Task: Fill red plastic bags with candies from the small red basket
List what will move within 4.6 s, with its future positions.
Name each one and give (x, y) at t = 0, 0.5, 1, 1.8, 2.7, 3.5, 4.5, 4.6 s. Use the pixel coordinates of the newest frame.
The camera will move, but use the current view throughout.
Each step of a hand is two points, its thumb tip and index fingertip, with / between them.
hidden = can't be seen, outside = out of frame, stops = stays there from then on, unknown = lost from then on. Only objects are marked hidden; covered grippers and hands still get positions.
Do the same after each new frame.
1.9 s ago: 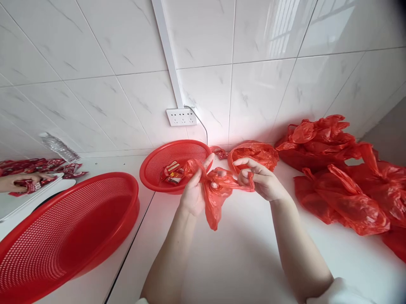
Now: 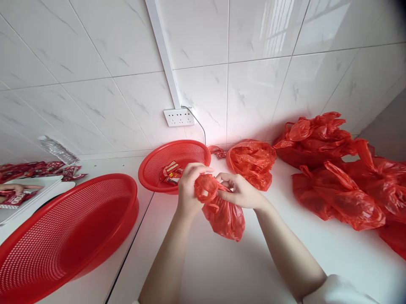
knotted red plastic bag: (223, 213) (215, 226) (217, 198) (219, 191) (272, 201) (372, 165) (400, 174) (400, 174)
left hand: (213, 182)/(216, 177) (224, 199)/(225, 175) (205, 174)/(206, 193) (191, 169)/(196, 179) (213, 191)/(209, 190) (215, 194)/(214, 195) (216, 175)/(214, 164) (221, 175)/(222, 162)
right hand: (217, 195)/(218, 194) (223, 212)/(228, 201) (222, 172)/(226, 170) (260, 173)/(248, 163) (298, 209)/(289, 202) (394, 166)/(403, 157) unknown

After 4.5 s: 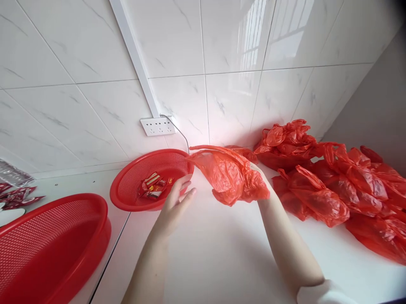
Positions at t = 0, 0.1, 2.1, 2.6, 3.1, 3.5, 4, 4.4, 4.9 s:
red plastic bag: hidden (215, 182) (214, 228) (206, 235) (211, 237) (204, 250) (202, 247) (203, 259) (203, 259)
red plastic basket: (152, 180) (152, 180) (152, 180) (152, 180) (152, 180) (152, 180) (152, 180) (155, 182) (155, 164)
left hand: (196, 190)/(195, 177) (199, 190)/(203, 174) unknown

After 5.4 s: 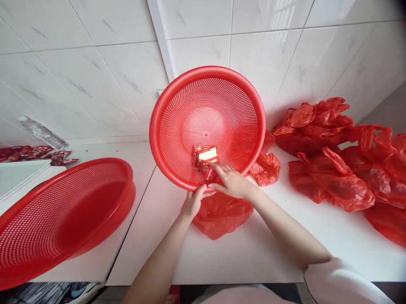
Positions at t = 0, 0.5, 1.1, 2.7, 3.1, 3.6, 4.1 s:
red plastic basket: (207, 129) (200, 129) (202, 128) (199, 132) (198, 132) (218, 137) (205, 135)
small red candy packet: (207, 172) (210, 178) (210, 174) (230, 201) stops
red, black and white candy packet: hidden hidden hidden (220, 169) (218, 190) (221, 208) (221, 208)
red and cream snack packet: (207, 155) (207, 158) (206, 156) (204, 162) (204, 162) (211, 171) hidden
red and white candy packet: hidden hidden hidden (195, 156) (194, 156) (205, 159) (197, 159)
left hand: (205, 184)/(204, 174) (202, 181)/(201, 172) (201, 182)/(200, 172) (198, 180)/(197, 172) (198, 179)/(200, 172) (205, 184)/(207, 178) (199, 181)/(199, 176)
right hand: (210, 186)/(208, 164) (221, 177)/(210, 174) (221, 173)/(213, 174) (215, 173)/(227, 180) (217, 198)/(219, 194) (211, 194)/(208, 168) unknown

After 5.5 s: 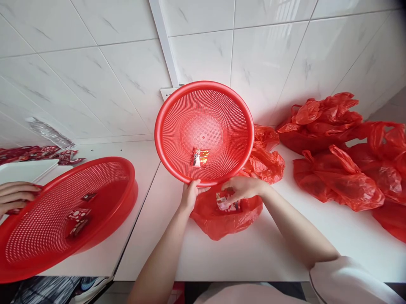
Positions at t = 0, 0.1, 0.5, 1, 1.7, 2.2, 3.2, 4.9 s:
red plastic basket: (204, 134) (204, 134) (231, 136) (206, 133) (197, 130) (198, 131) (213, 126) (62, 255)
red and white candy packet: (197, 157) (197, 157) (212, 162) (216, 170) (219, 170) (228, 182) (226, 205) (226, 205)
left hand: (201, 179)/(203, 174) (201, 178)/(203, 173) (212, 185)/(214, 177) (201, 179)/(201, 172) (196, 178)/(196, 172) (197, 178)/(197, 171) (198, 176)/(205, 171) unknown
right hand: (226, 204)/(225, 200) (223, 191)/(224, 191) (213, 182)/(213, 158) (221, 169)/(227, 178) (225, 162)/(231, 170) (224, 173)/(235, 183) (244, 160)/(246, 151) (180, 226)/(177, 209)

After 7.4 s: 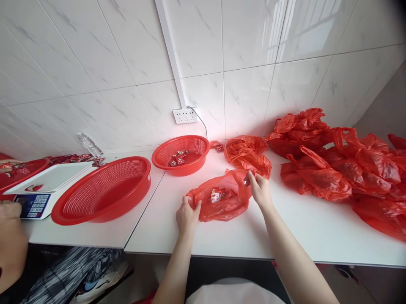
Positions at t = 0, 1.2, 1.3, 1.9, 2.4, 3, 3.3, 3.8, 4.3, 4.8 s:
red plastic bag: (221, 197) (213, 176) (212, 173) (215, 180) (211, 173) (208, 164) (214, 170) (219, 144) (222, 169) (230, 187)
left hand: (198, 201)/(193, 201) (168, 151)/(174, 142) (180, 149)/(185, 136) (224, 156)/(231, 167) (215, 148)/(223, 156) (203, 164)/(212, 166) (213, 157)/(214, 161) (201, 155)/(192, 163) (204, 166)/(193, 171) (201, 163)/(197, 168)
right hand: (248, 171)/(245, 181) (262, 138)/(260, 142) (256, 135)/(253, 137) (228, 160)/(216, 155) (230, 158)/(225, 155) (219, 150)/(212, 146) (219, 150)/(219, 158) (254, 130)/(254, 144) (241, 149)/(241, 154) (242, 187)/(238, 189)

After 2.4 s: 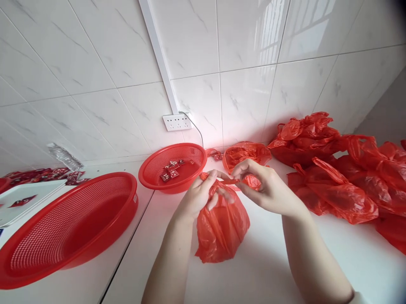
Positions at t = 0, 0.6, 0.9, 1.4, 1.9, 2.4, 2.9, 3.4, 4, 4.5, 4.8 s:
red plastic bag: (221, 225) (213, 206) (226, 222) (231, 176) (234, 209) (240, 218) outside outside outside stops
red plastic bag: (254, 175) (254, 175) (254, 175) (254, 175) (254, 175) (254, 175) (254, 175) (254, 175) (254, 175) (259, 173) (235, 163)
left hand: (218, 170)/(229, 179) (204, 191)/(216, 195) (216, 182)/(218, 187) (201, 179)/(189, 193) (204, 191)/(190, 199) (200, 187)/(196, 193) (202, 186)/(199, 189) (203, 185)/(199, 189) (206, 186)/(203, 191) (209, 187)/(206, 188) unknown
right hand: (240, 185)/(233, 182) (225, 173)/(214, 166) (225, 175)/(224, 182) (267, 144)/(267, 161) (249, 167)/(249, 171) (251, 211)/(246, 213) outside outside (311, 162)/(305, 160) (258, 173)/(254, 173) (253, 167)/(252, 171)

